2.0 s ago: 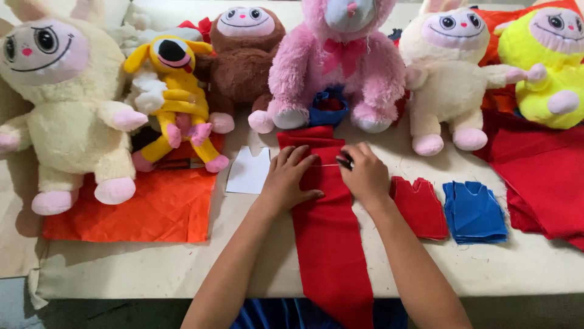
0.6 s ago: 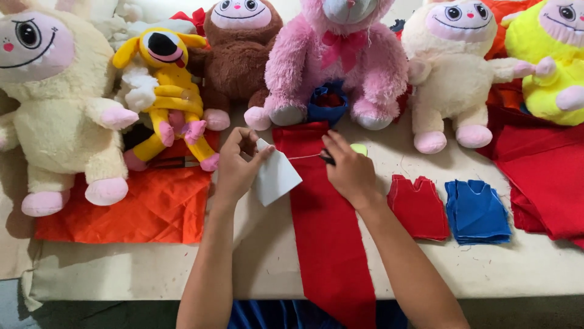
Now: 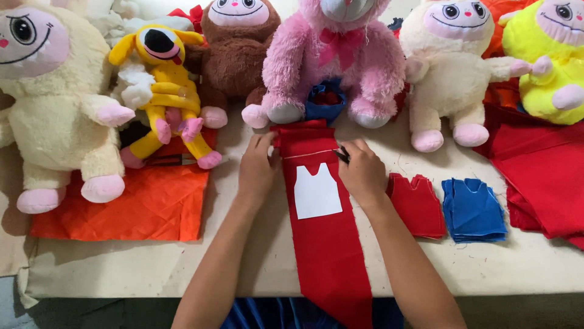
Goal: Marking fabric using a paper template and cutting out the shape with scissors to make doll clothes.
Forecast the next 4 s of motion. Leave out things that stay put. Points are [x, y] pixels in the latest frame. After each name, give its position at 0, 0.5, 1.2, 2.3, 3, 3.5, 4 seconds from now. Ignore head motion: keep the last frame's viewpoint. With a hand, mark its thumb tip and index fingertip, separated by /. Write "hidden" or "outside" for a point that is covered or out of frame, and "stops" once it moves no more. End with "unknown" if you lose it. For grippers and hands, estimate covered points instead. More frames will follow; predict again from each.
black thread snips: [342, 154] [340, 154] [338, 160] [338, 151] [340, 147] [328, 156] [326, 176]
left hand: [275, 149]/[275, 132] [277, 153]/[277, 148] [289, 139]/[292, 133] [302, 156]/[301, 157] [305, 156]/[304, 156] [306, 153]/[305, 149] [294, 150]/[300, 142]
right hand: [341, 155]/[341, 149] [337, 158]/[338, 152] [335, 166]/[333, 156] [325, 154]/[340, 122] [333, 150]/[343, 127] [330, 158]/[322, 146] [317, 188]/[316, 167]

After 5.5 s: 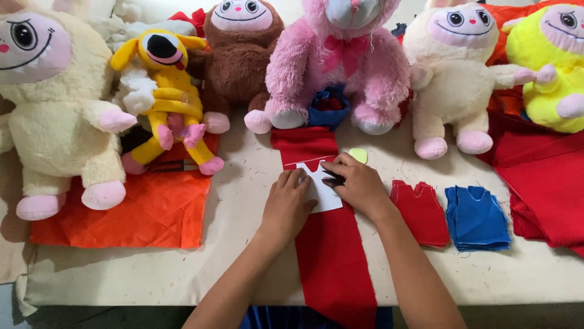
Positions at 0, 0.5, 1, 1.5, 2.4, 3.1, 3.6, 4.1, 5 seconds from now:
black thread snips: [333, 178] [333, 176] [334, 176] [334, 175] [334, 176] [336, 175] [363, 154] stops
left hand: [311, 202]/[311, 180] [314, 198]/[310, 177] [314, 198]/[310, 177] [314, 197]/[311, 177] [313, 198]/[310, 177] [314, 199]/[322, 185] [314, 201]/[323, 186] [314, 200]/[326, 188] [321, 198]/[330, 190]
right hand: [327, 184]/[322, 168] [327, 180]/[323, 163] [327, 179]/[324, 163] [325, 180]/[324, 165] [326, 182]/[323, 166] [328, 184]/[326, 169] [353, 156]/[352, 148] [355, 162]/[363, 148] [354, 161]/[361, 151]

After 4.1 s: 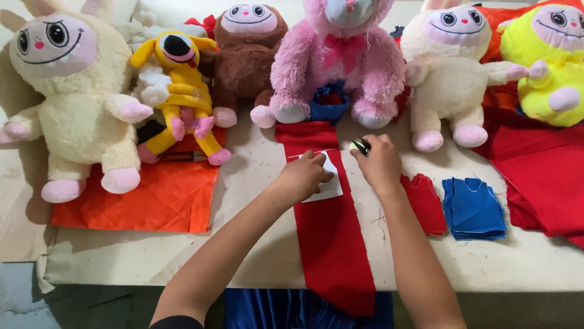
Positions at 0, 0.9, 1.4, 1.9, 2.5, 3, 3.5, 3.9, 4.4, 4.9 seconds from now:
black thread snips: [361, 146] [360, 147] [361, 147] [353, 156] [351, 196] [350, 196] [332, 199] [320, 203] [305, 208] [347, 187]
pale yellow tailor's chalk: [354, 146] [355, 145] [355, 146] [344, 156] [337, 197] [335, 196] [318, 200] [306, 203] [293, 207] [328, 186]
right hand: [354, 155]/[363, 142] [353, 154]/[361, 144] [353, 154]/[361, 144] [345, 161]/[346, 149] [345, 196]/[340, 195] [344, 194]/[343, 196] [329, 197]/[327, 201] [317, 198]/[316, 202] [305, 202]/[304, 207] [334, 188]/[332, 187]

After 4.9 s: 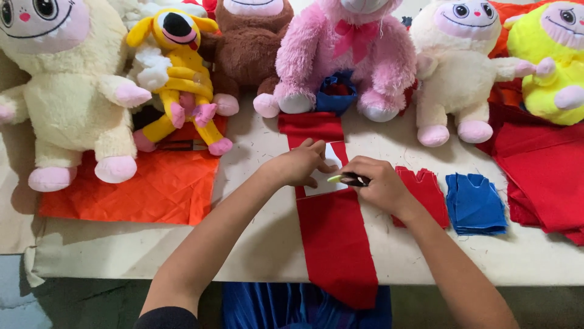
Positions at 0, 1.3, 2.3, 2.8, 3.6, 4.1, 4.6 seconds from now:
white paper vest template: [323, 177] [328, 176] [310, 172] [277, 163] [252, 151] stops
long red fabric strip: [330, 211] [330, 211] [330, 211] [330, 211] [336, 201] [340, 199] [336, 208]
black thread snips: [354, 179] [364, 188] [381, 156] [365, 145] [345, 158] [351, 152] [348, 152]
pale yellow tailor's chalk: [335, 178] [351, 188] [363, 150] [357, 139] stops
left hand: [314, 185]/[331, 172] [312, 183]/[330, 171] [314, 170]/[309, 165] [275, 156]/[279, 147] [309, 169]/[305, 159] [303, 149]/[300, 150] [300, 144]/[299, 137]
right hand: [341, 180]/[338, 179] [374, 188]/[359, 185] [368, 154]/[366, 147] [363, 148]/[364, 135] [343, 161]/[342, 156] [340, 149]/[343, 138] [342, 152]/[345, 129]

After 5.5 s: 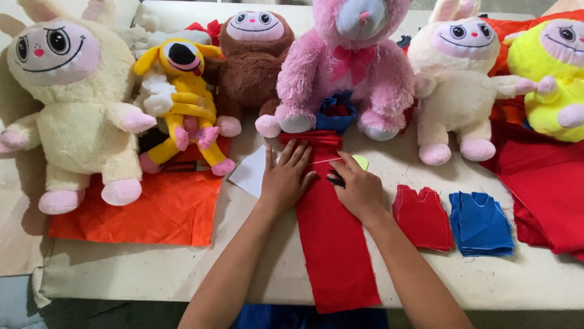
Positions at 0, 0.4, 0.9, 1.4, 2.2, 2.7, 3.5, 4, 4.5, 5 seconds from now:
white paper vest template: [249, 173] [249, 173] [249, 173] [249, 173] [249, 173] [249, 173] [275, 174] [271, 204] [319, 208] [327, 200]
black thread snips: [336, 179] [340, 187] [346, 196] [345, 197] [328, 227] [325, 251] [348, 186] [352, 186] [359, 187] [344, 201]
left hand: [314, 171]/[311, 149] [320, 180]/[318, 170] [323, 183]/[323, 173] [320, 181]/[318, 150] [318, 183]/[318, 152] [316, 175]/[317, 150] [284, 188]/[281, 150] [287, 185]/[272, 174] [328, 178]/[328, 151] [313, 205]/[310, 165]
right hand: [331, 178]/[332, 165] [342, 194]/[339, 185] [344, 201]/[347, 200] [333, 202]/[337, 193] [320, 232]/[329, 233] [326, 269]/[330, 257] [339, 184]/[341, 176] [346, 181]/[346, 176] [344, 185]/[345, 173] [331, 219]/[331, 191]

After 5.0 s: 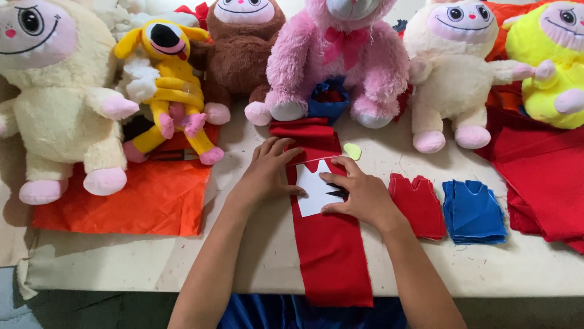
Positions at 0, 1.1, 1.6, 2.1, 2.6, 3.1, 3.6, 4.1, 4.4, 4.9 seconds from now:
black thread snips: [336, 190] [336, 183] [341, 183] [341, 182] [340, 182] [340, 181] [340, 180] [339, 180] [340, 179] [356, 162]
left hand: [304, 194]/[301, 153] [300, 162]/[304, 144] [292, 163]/[294, 146] [310, 194]/[308, 154] [303, 200]/[298, 155] [302, 200]/[300, 158] [314, 207]/[313, 159] [331, 215]/[326, 170] [317, 202]/[327, 181] [316, 202]/[327, 181]
right hand: [322, 209]/[323, 181] [322, 190]/[325, 174] [327, 189]/[328, 162] [326, 189]/[327, 167] [324, 188]/[326, 165] [325, 187]/[325, 164] [325, 188]/[325, 166] [325, 188]/[326, 165] [325, 188]/[327, 166] [354, 159]/[355, 147]

